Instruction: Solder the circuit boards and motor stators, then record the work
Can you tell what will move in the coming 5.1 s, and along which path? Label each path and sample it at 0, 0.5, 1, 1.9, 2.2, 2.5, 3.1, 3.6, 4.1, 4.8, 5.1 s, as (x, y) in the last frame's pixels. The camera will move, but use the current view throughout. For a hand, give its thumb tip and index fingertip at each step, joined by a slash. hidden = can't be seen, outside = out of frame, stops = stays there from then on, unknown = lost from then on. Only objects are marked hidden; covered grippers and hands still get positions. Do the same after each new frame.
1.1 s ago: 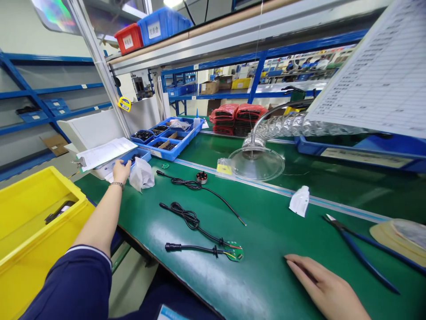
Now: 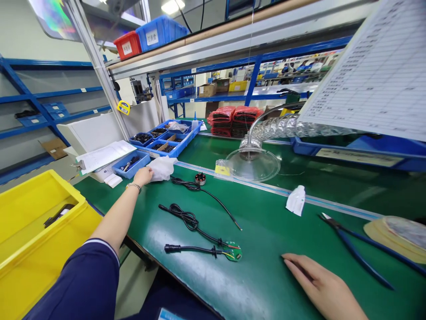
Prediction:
white foam wrapping sheet: (161, 168) (154, 176) (153, 178) (162, 166) (162, 173) stops
black plastic housing tray: hidden hidden hidden hidden hidden (234, 221) (272, 299) outside outside (250, 271) (249, 262)
round green circuit board with black cables: (232, 252) (232, 252) (232, 252) (232, 252) (232, 252) (232, 252) (232, 250) (242, 229) (259, 274) (242, 273) (249, 265)
left hand: (155, 169)/(153, 167) (140, 168)/(139, 168) (151, 170)/(150, 169) (160, 159)/(159, 157) (154, 166)/(151, 165) (215, 228)/(214, 232) (226, 243)/(224, 247) (227, 233)/(226, 234) (237, 263)/(237, 270) (228, 262)/(223, 264) (231, 250)/(232, 254)
right hand: (285, 263)/(280, 259) (285, 264)/(281, 259) (285, 262)/(280, 258) (285, 261)/(281, 258) (285, 260)/(279, 257) (287, 260)/(279, 257) (269, 318)/(260, 272) (259, 253)/(246, 260) (286, 301)/(270, 301) (248, 296)/(255, 273) (277, 292)/(272, 280)

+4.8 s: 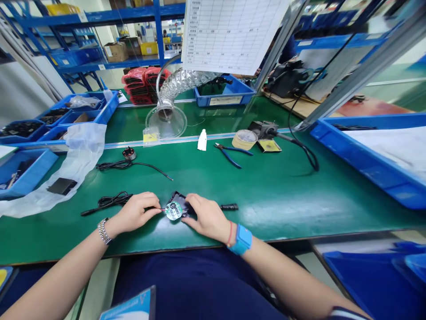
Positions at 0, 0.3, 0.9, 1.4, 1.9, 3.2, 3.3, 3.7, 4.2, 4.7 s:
black plastic housing tray: (180, 205) (181, 199) (181, 199) (181, 196) (178, 194) stops
round green circuit board with black cables: (174, 211) (176, 202) (176, 194) (177, 196) (174, 191) (174, 195) stops
white glue tube: (202, 140) (202, 140) (202, 140) (202, 140) (202, 140) (197, 141) (186, 147) (171, 163) (176, 173) (176, 172)
small white tube cap: (204, 132) (204, 132) (204, 132) (204, 132) (204, 132) (191, 126) (178, 128) (179, 154) (183, 166) (182, 166)
left hand: (162, 210)/(161, 214) (164, 200)/(167, 202) (168, 193)/(168, 197) (170, 198)/(171, 201) (167, 191)/(167, 195) (164, 175)/(167, 176) (172, 167)/(176, 164) (168, 169)/(171, 175) (174, 175)/(173, 184) (175, 176)/(176, 183)
right hand: (183, 221)/(183, 204) (195, 206)/(191, 201) (194, 199)/(191, 198) (194, 194)/(190, 194) (193, 195)/(189, 196) (197, 137)/(195, 146) (185, 145)/(184, 157) (179, 154)/(187, 170) stops

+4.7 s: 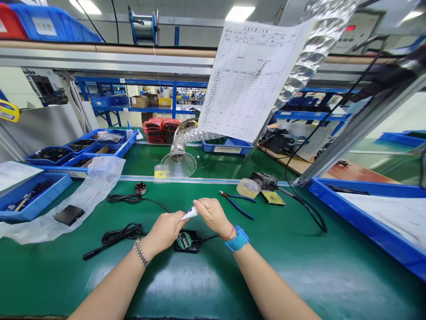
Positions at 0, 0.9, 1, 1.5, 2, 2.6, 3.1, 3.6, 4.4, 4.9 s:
white glue tube: (187, 215) (175, 254) (174, 249) (175, 241) (175, 235) (172, 212) (176, 209) (202, 208) (220, 223) (223, 230)
small white tube cap: (195, 210) (192, 227) (191, 223) (191, 222) (195, 209) (193, 180) stops
left hand: (186, 219)/(185, 227) (197, 251)/(190, 253) (197, 245)/(191, 247) (193, 238)/(189, 236) (193, 234)/(186, 232) (179, 208)/(180, 206) (160, 194)/(167, 193) (187, 214)/(188, 201) (177, 234)/(180, 238) (180, 236)/(183, 240)
right hand: (192, 201)/(201, 217) (187, 226)/(195, 233) (190, 233)/(185, 225) (185, 225)/(186, 217) (194, 211)/(193, 211) (188, 177)/(189, 175) (171, 223)/(168, 234) (197, 196)/(192, 210) (212, 211)/(213, 234) (206, 222)/(208, 241)

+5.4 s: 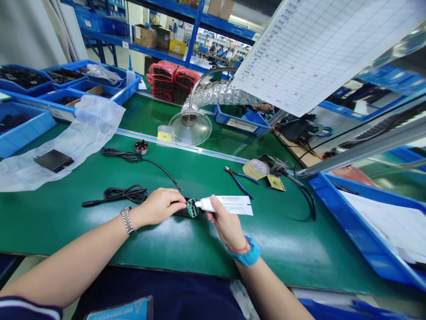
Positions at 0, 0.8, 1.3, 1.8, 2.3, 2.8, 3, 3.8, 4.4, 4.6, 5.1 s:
white glue tube: (228, 205) (226, 212) (229, 214) (227, 216) (228, 225) (238, 217) (230, 213) (229, 221) (232, 216) (233, 205) (240, 163)
right hand: (211, 195)/(209, 216) (206, 200)/(207, 215) (208, 203)/(209, 215) (205, 207)/(211, 222) (207, 211)/(210, 227) (214, 208)/(213, 219) (211, 204)/(210, 209) (210, 208)/(216, 225) (211, 211)/(217, 228) (222, 198)/(225, 219) (234, 161)/(230, 160)

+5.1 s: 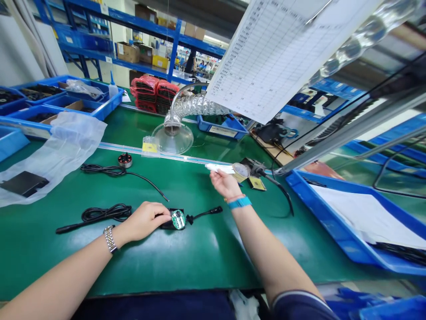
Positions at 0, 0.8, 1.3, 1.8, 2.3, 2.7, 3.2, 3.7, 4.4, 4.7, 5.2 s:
round green circuit board with black cables: (178, 220) (175, 218) (179, 214) (174, 217) (173, 220) (172, 219) (172, 218) (172, 218) (168, 221) stops
white glue tube: (221, 169) (208, 163) stops
left hand: (171, 216)/(171, 223) (168, 213)/(168, 220) (164, 212)/(169, 219) (166, 212)/(164, 217) (166, 232)/(171, 226) (165, 230)/(171, 228) (166, 230)/(172, 227) (166, 229)/(171, 227) (161, 233)/(170, 230) (160, 233)/(170, 231) (154, 213)/(162, 207)
right hand: (216, 167)/(213, 166) (192, 204)/(189, 201) (202, 210)/(195, 208) (188, 233)/(185, 231) (188, 229)/(183, 230) (185, 224)/(182, 224) (188, 221)/(186, 224) (186, 222)/(181, 217) (174, 234)/(172, 220) (171, 232)/(172, 220) (172, 228)/(167, 220)

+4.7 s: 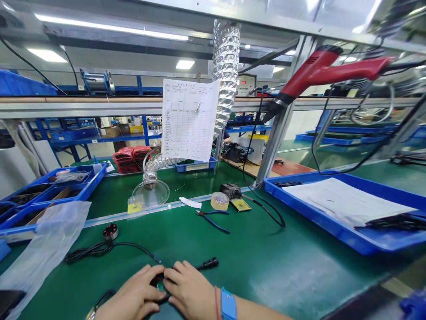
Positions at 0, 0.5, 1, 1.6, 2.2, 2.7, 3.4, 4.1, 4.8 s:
left hand: (156, 312)/(166, 304) (143, 285)/(151, 272) (143, 280)/(145, 284) (147, 288)/(145, 299) (146, 292)/(148, 288) (153, 305)/(159, 286) (159, 301)/(164, 284) (165, 299)/(171, 281) (160, 305)/(166, 293)
right hand: (167, 305)/(165, 287) (165, 297)/(160, 289) (165, 298)/(161, 290) (164, 299)/(156, 287) (165, 298)/(160, 279) (168, 297)/(162, 276) (172, 296)/(164, 277) (181, 293)/(174, 282) (175, 300)/(169, 292)

